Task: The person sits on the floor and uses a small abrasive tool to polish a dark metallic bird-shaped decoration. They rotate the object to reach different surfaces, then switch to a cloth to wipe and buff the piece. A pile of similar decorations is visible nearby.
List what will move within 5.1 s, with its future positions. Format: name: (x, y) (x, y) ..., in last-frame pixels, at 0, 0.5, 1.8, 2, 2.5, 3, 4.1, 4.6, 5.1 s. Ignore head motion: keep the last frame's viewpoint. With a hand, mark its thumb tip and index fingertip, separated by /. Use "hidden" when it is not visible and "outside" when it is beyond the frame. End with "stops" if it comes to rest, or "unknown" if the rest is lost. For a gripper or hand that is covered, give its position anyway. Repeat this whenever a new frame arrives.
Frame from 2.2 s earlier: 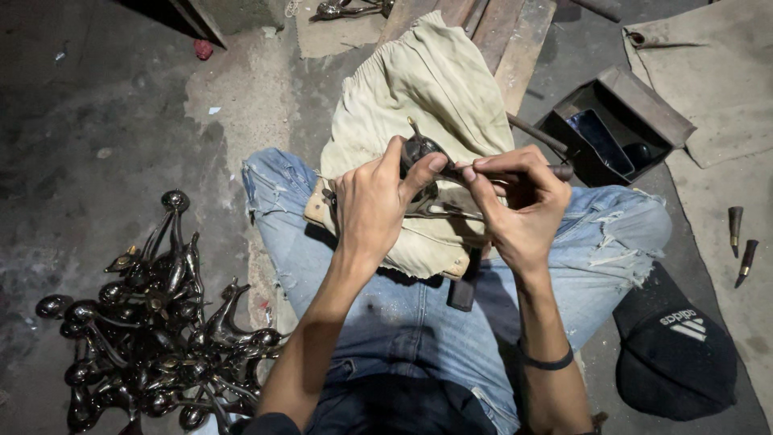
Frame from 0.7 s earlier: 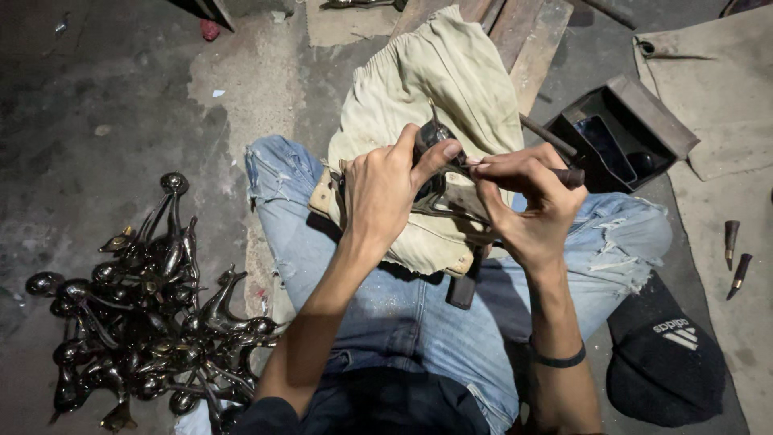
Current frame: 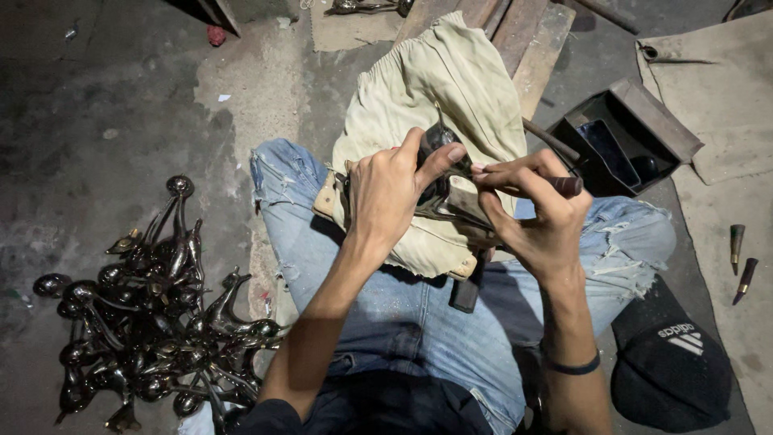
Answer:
dark metallic bird figurine: (440, 160) (454, 176) (414, 231) (424, 250) (440, 253) (447, 252) (422, 234) (413, 235) (409, 235)
slim dark-handled polishing tool: (528, 181) (694, 283) (520, 202) (503, 235) (511, 246) (528, 251) (518, 280) (491, 255) (476, 223)
left hand: (460, 151)/(422, 141) (457, 163)/(422, 151) (423, 254)/(415, 209) (442, 265)/(440, 218) (429, 253)/(460, 226) (428, 262)/(459, 227) (425, 246)/(438, 205) (432, 259)/(434, 204) (413, 244)/(429, 202)
right hand: (483, 187)/(487, 176) (674, 254)/(691, 257) (481, 210)/(504, 162) (444, 244)/(460, 219) (460, 268)/(469, 235) (474, 278)/(473, 263) (471, 271)/(492, 273) (449, 246)/(470, 239) (423, 217)/(457, 242)

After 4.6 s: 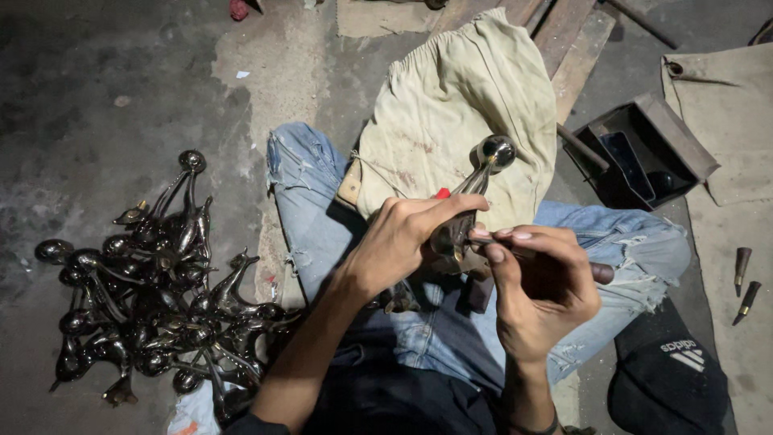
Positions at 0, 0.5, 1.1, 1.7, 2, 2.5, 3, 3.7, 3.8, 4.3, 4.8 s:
dark metallic bird figurine: (457, 230) (451, 229) (454, 221) (445, 221) (445, 222) (444, 221) (445, 219) (455, 246) (453, 249) (454, 247) (455, 235)
slim dark-handled polishing tool: (540, 256) (523, 223) (541, 228) (527, 238) (529, 242) (528, 244) (527, 251) (527, 270) (511, 264) (549, 241) (532, 235)
left hand: (473, 256)/(482, 200) (453, 239)/(477, 197) (459, 242)/(477, 197) (460, 242)/(471, 194) (461, 241)/(471, 198) (466, 238)/(474, 196) (466, 236)/(470, 196) (454, 276)/(485, 234) (452, 285)/(488, 234) (455, 264)/(479, 234) (463, 251)/(490, 210)
right hand: (494, 244)/(520, 238) (468, 212)/(501, 241) (494, 240)/(516, 232) (477, 225)/(494, 217) (474, 232)/(491, 227) (476, 235)/(492, 232) (475, 236)/(493, 238) (468, 270)/(497, 282) (447, 276)/(486, 281) (509, 237)/(534, 198) (489, 237)/(505, 213)

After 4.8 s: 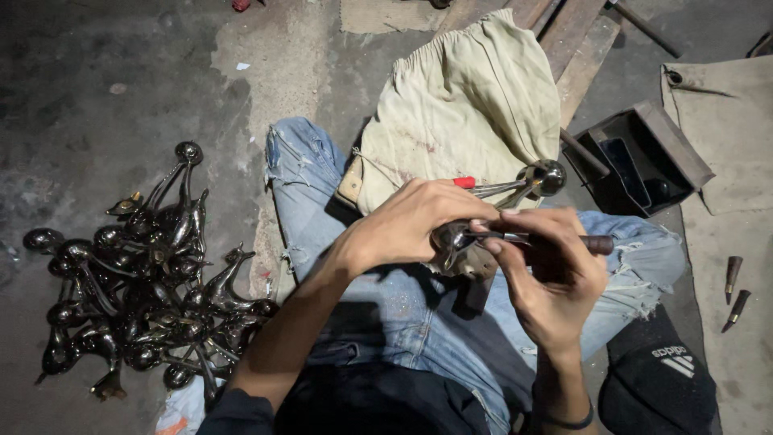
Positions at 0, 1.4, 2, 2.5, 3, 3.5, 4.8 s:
dark metallic bird figurine: (459, 237) (469, 231) (471, 232) (472, 220) (471, 215) stops
slim dark-handled polishing tool: (539, 239) (557, 228) (560, 230) (566, 234) (551, 242) (553, 241) (551, 252)
left hand: (467, 253)/(495, 212) (479, 247)/(510, 217) (483, 250)/(510, 217) (476, 235)/(516, 208) (474, 234)/(512, 209) (476, 233)/(511, 208) (464, 229)/(514, 208)
right hand: (494, 240)/(512, 217) (499, 235)/(512, 221) (500, 234)/(513, 223) (518, 222)/(540, 217) (505, 226)/(525, 224) (503, 223)/(520, 222) (495, 229)/(514, 232)

